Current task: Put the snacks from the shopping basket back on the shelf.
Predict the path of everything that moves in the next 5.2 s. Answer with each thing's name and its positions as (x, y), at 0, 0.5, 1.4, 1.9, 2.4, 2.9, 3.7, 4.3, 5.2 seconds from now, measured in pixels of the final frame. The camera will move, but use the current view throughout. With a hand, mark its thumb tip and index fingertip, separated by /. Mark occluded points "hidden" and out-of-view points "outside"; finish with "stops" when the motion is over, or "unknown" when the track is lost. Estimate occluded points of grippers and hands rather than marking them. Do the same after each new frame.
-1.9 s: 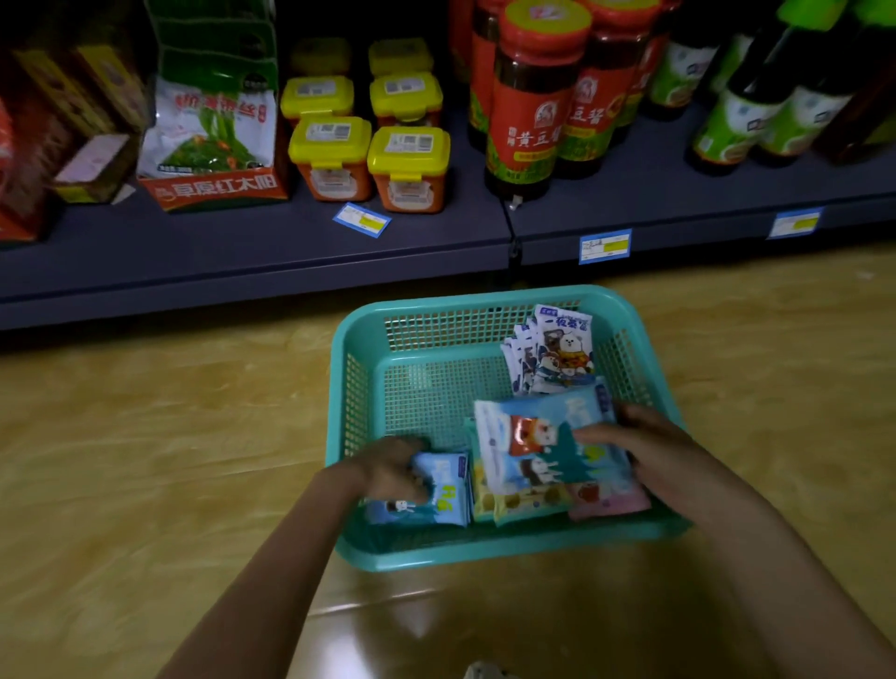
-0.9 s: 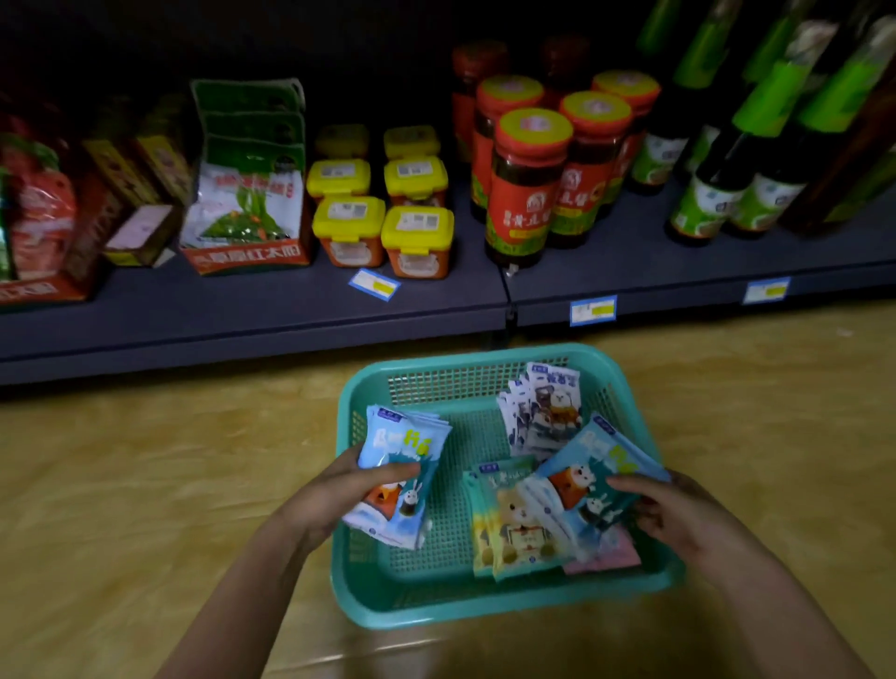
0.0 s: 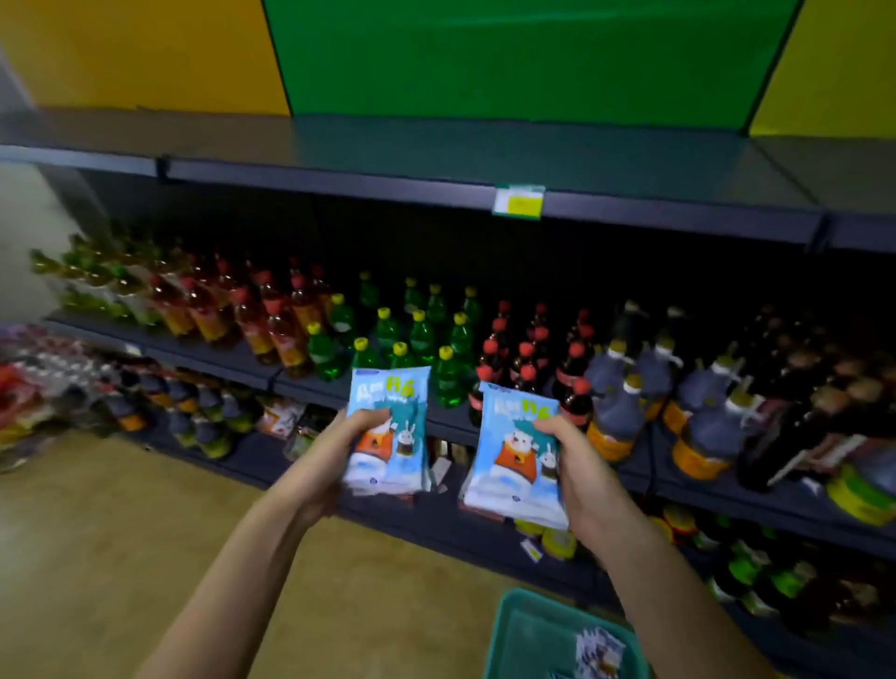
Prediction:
stack of blue snack packets: (388, 431) (200, 235) (273, 114) (296, 110) stops
stack of blue snack packets: (518, 455) (352, 248) (353, 129) (366, 128) (353, 119) stops
left hand: (393, 416)/(398, 417) (195, 209)/(214, 232) (270, 89)/(275, 113) (294, 86)/(292, 104) (276, 64)/(271, 65) (317, 144)/(323, 152) (476, 510)/(469, 513) (557, 561)/(554, 565) (528, 676)/(528, 678)
right hand: (525, 423)/(506, 425) (311, 215)/(313, 218) (328, 105)/(340, 112) (346, 99)/(379, 109) (350, 92)/(367, 100) (368, 154)/(367, 154) (577, 663)/(570, 641) (661, 678)/(645, 665) outside/(567, 664)

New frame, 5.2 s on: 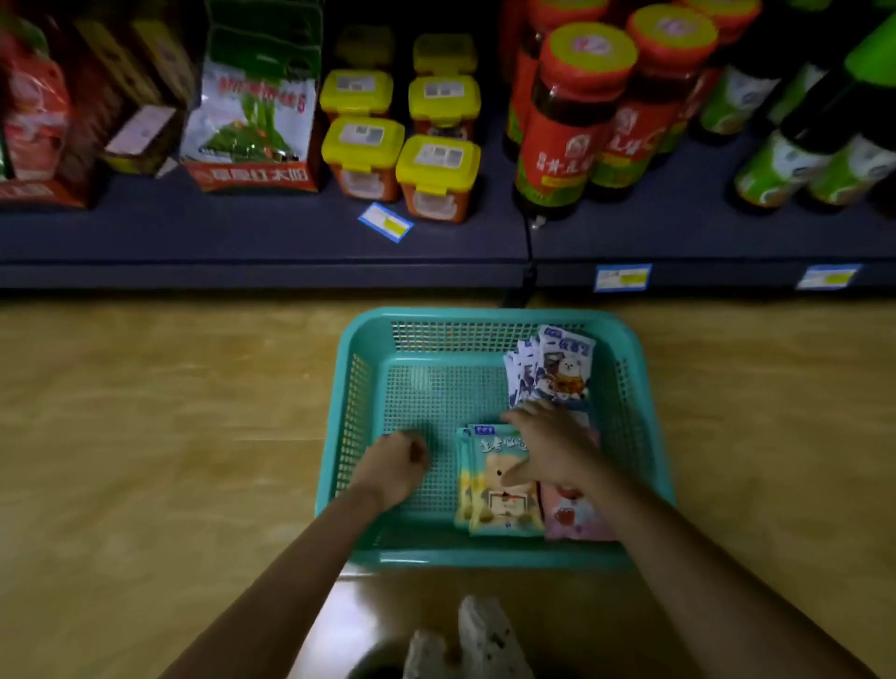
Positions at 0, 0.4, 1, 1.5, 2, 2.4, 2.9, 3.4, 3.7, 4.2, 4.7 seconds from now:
stack of green and yellow snack packets: (493, 483) (493, 483) (483, 482) (501, 480) (442, 410) hidden hidden hidden hidden hidden hidden
stack of green and yellow snack packets: (504, 479) (498, 489) (518, 481) (593, 452) (566, 408) hidden hidden hidden hidden hidden hidden
left hand: (426, 452)/(427, 456) (456, 482)/(461, 484) (472, 492)/(480, 479) (517, 486)/(493, 466) (468, 401)/(429, 385) unknown
right hand: (498, 477)/(499, 409) (491, 493)/(502, 426) (514, 491)/(531, 447) (588, 433)/(577, 425) (560, 374)/(553, 369) unknown

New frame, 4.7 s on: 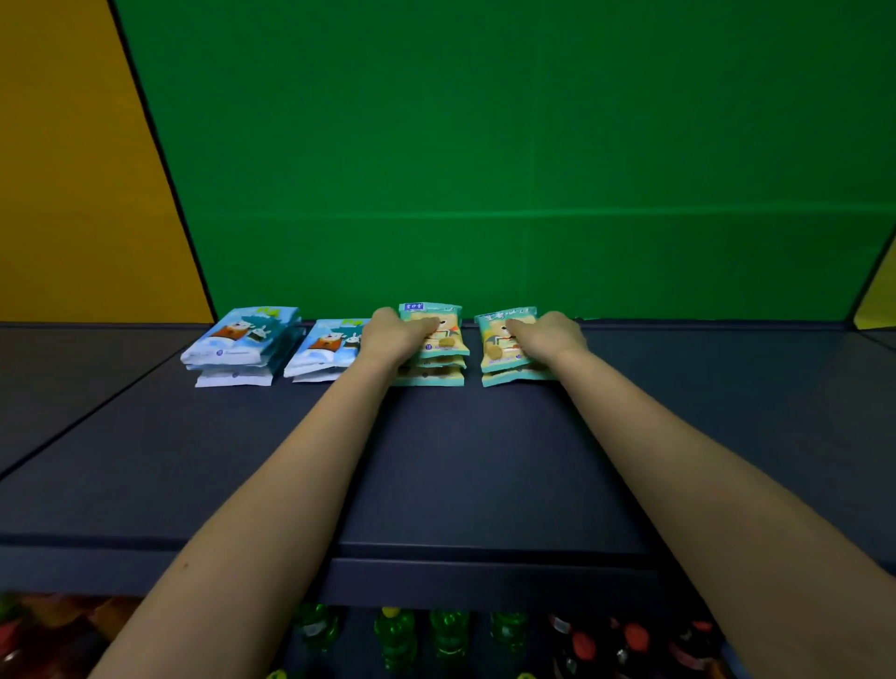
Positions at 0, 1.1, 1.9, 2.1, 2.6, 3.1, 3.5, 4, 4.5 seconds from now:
left hand: (438, 315)/(412, 330) outside outside outside outside outside outside outside outside
right hand: (508, 316)/(535, 331) outside outside outside outside outside outside outside outside

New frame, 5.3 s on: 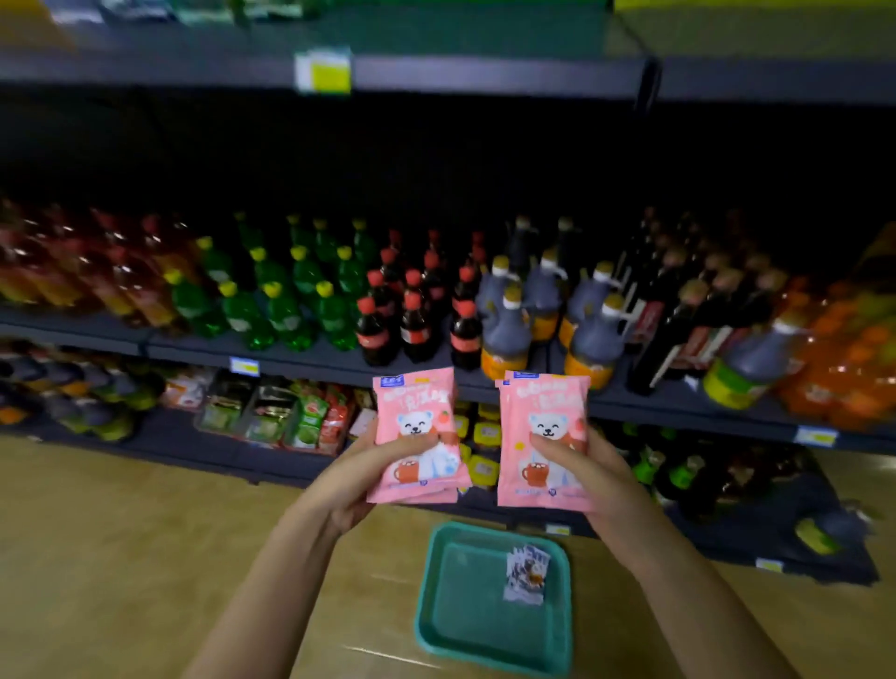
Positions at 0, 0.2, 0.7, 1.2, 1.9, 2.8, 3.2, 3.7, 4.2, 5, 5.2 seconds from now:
stack of pink snack packets: (417, 435) (332, 354) (14, 143) outside outside outside stops
stack of pink snack packets: (543, 440) (489, 350) (142, 86) outside outside outside stops
left hand: (443, 452)/(436, 425) (344, 340)/(368, 347) (23, 131)/(63, 142) outside outside outside (220, 83)/(222, 91) (339, 342)/(340, 342) (467, 493)/(466, 495) (486, 564)/(485, 564) (490, 572)/(488, 574)
right hand: (530, 441)/(526, 412) (482, 360)/(483, 326) (234, 135)/(240, 116) outside outside outside (363, 103)/(355, 94) (504, 403)/(504, 390) (589, 546)/(582, 531) (509, 570)/(531, 574) (514, 577)/(536, 574)

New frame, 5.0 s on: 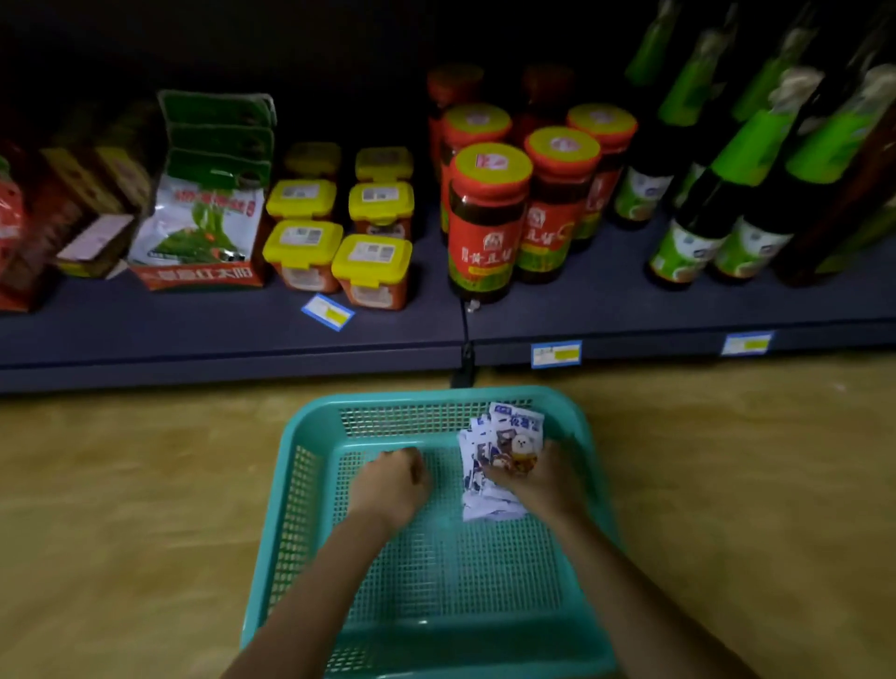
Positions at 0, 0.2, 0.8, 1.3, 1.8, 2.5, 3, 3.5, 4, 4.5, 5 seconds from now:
stack of white and purple snack packets: (479, 472) (479, 472) (476, 469) (492, 470) (503, 471) hidden hidden hidden hidden hidden hidden
stack of white and purple snack packets: (512, 448) (514, 449) (506, 452) (563, 451) (591, 456) hidden hidden hidden hidden hidden hidden
left hand: (423, 466)/(421, 469) (434, 482)/(433, 487) (468, 488)/(477, 476) (506, 467)/(475, 483) (525, 483)/(490, 469) unknown
right hand: (476, 467)/(521, 466) (487, 480)/(531, 463) (489, 462)/(519, 470) (543, 444)/(559, 441) (568, 447)/(580, 436) unknown

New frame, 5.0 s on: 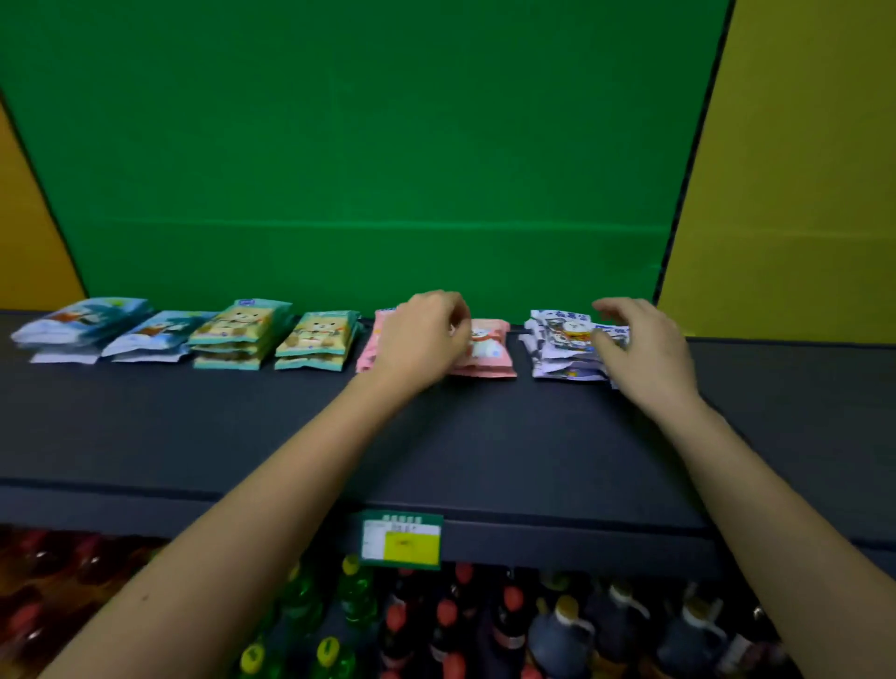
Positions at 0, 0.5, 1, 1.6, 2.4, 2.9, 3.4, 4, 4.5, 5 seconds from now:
blue snack packet: hidden hidden outside (89, 324) outside outside stops
blue snack packet: hidden hidden (62, 335) (141, 330) (60, 407) (61, 402) (75, 403) stops
left hand: (463, 314)/(465, 314) (91, 375)/(102, 378) outside (112, 324)/(83, 303) outside outside/(13, 370) (52, 360)/(81, 314) (84, 356)/(100, 309) (82, 293)/(97, 292) (259, 318)/(234, 322)
right hand: (595, 330)/(593, 307) (246, 352)/(243, 346) (68, 361)/(72, 360) (97, 331)/(183, 311) (4, 385)/(102, 363) (5, 407)/(66, 366) (116, 355)/(149, 329) (115, 353)/(150, 326) (210, 310)/(225, 300) (269, 330)/(338, 316)

